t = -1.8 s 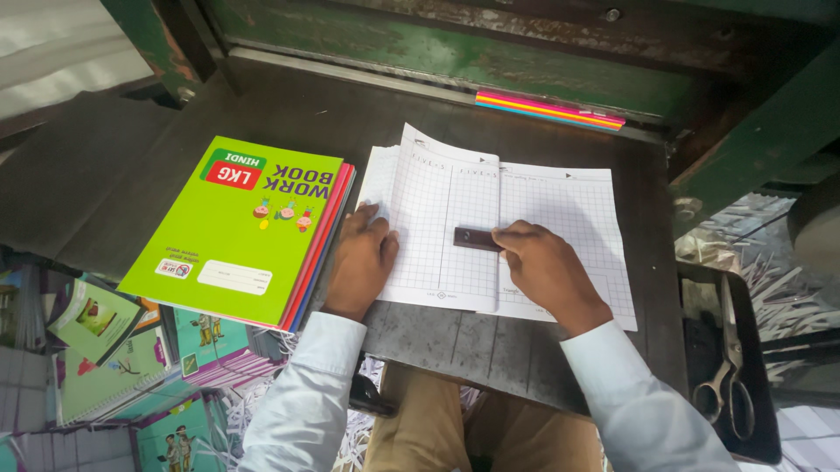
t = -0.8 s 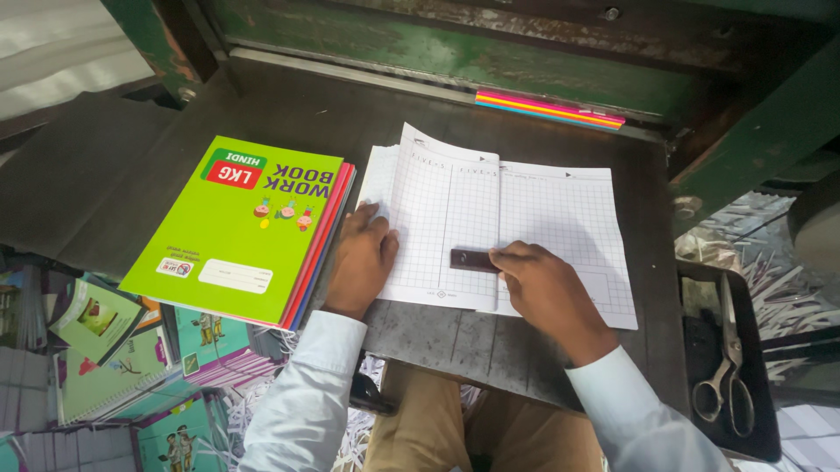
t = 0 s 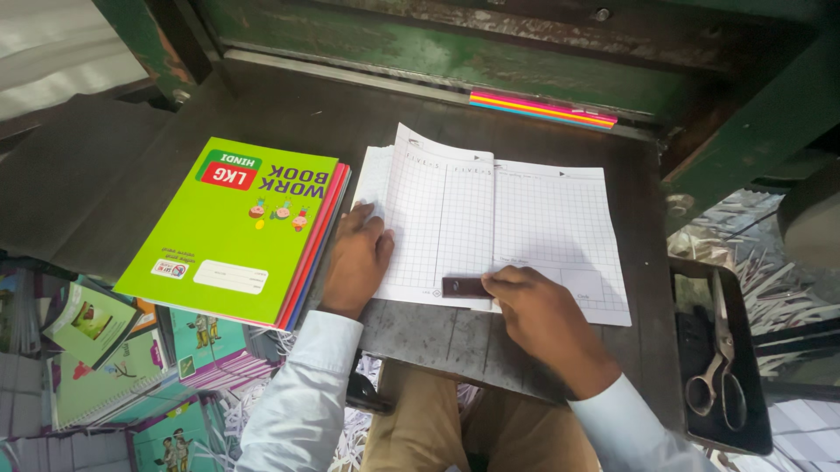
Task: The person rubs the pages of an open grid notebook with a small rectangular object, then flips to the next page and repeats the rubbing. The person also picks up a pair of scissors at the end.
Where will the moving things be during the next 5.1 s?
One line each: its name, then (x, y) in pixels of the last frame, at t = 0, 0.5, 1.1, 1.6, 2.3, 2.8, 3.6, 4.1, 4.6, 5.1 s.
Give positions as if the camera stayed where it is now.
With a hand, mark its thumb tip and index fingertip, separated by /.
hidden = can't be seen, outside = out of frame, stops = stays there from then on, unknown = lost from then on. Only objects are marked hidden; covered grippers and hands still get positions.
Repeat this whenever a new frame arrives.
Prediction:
dark brown flat rectangular tool: (478, 288) (474, 314) (552, 259) (651, 248) (653, 257) stops
left hand: (388, 234)/(381, 226) (387, 236)/(380, 230) (387, 237)/(377, 233) (388, 236)/(377, 234) (388, 235)/(376, 237) (388, 237)/(376, 238) (391, 236)/(385, 205) (542, 311)/(535, 272) (559, 296)/(555, 288) (558, 295)/(548, 294)
right hand: (500, 294)/(485, 283) (499, 323)/(482, 306) (562, 282)/(559, 251) (645, 267)/(660, 250) (601, 282)/(617, 276) (612, 285)/(620, 279) (599, 283)/(597, 297) (593, 278)/(593, 295) (604, 279)/(605, 300) (699, 334)/(698, 363)

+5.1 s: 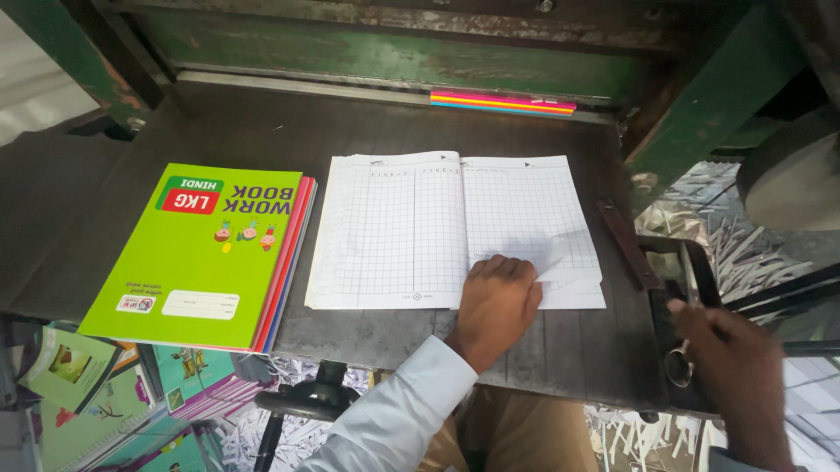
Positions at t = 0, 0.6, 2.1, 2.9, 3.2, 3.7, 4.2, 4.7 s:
large metal scissors: (690, 304) (694, 316) (689, 326) (647, 376) (641, 368) (638, 353) stops
left hand: (537, 285)/(527, 284) (533, 286)/(525, 284) (530, 279)/(522, 277) (530, 279)/(521, 279) (532, 283)/(523, 280) (537, 290)/(545, 258) (537, 297)/(559, 259) (534, 298)/(553, 261)
right hand: (675, 307)/(678, 335) (674, 361)/(693, 360) (694, 361)/(694, 367) (729, 412)/(649, 443) (714, 393)/(636, 424) (695, 368)/(627, 402) (695, 360)/(626, 395) (696, 358)/(633, 398)

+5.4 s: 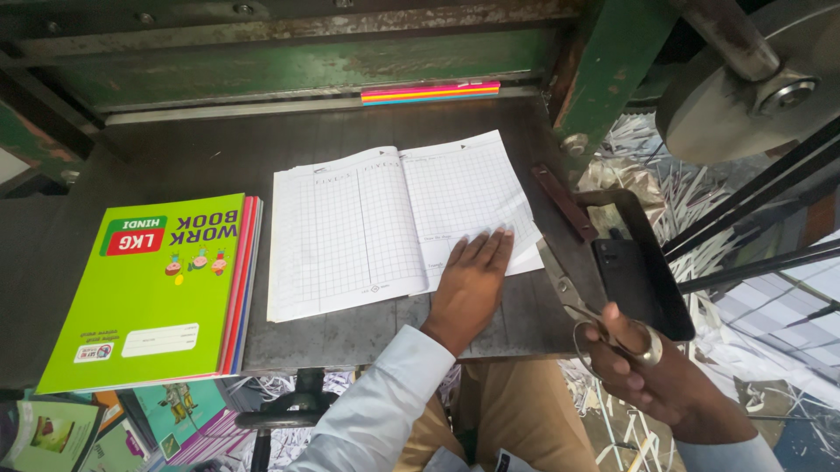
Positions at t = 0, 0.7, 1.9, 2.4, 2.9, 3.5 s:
large metal scissors: (572, 294) (562, 271) (552, 257) (553, 255) (551, 253) (548, 223)
right hand: (614, 305)/(591, 348) (602, 257)/(570, 310) (575, 236)/(553, 285) (569, 228)/(552, 274) (560, 240)/(552, 276) (569, 209)/(556, 255)

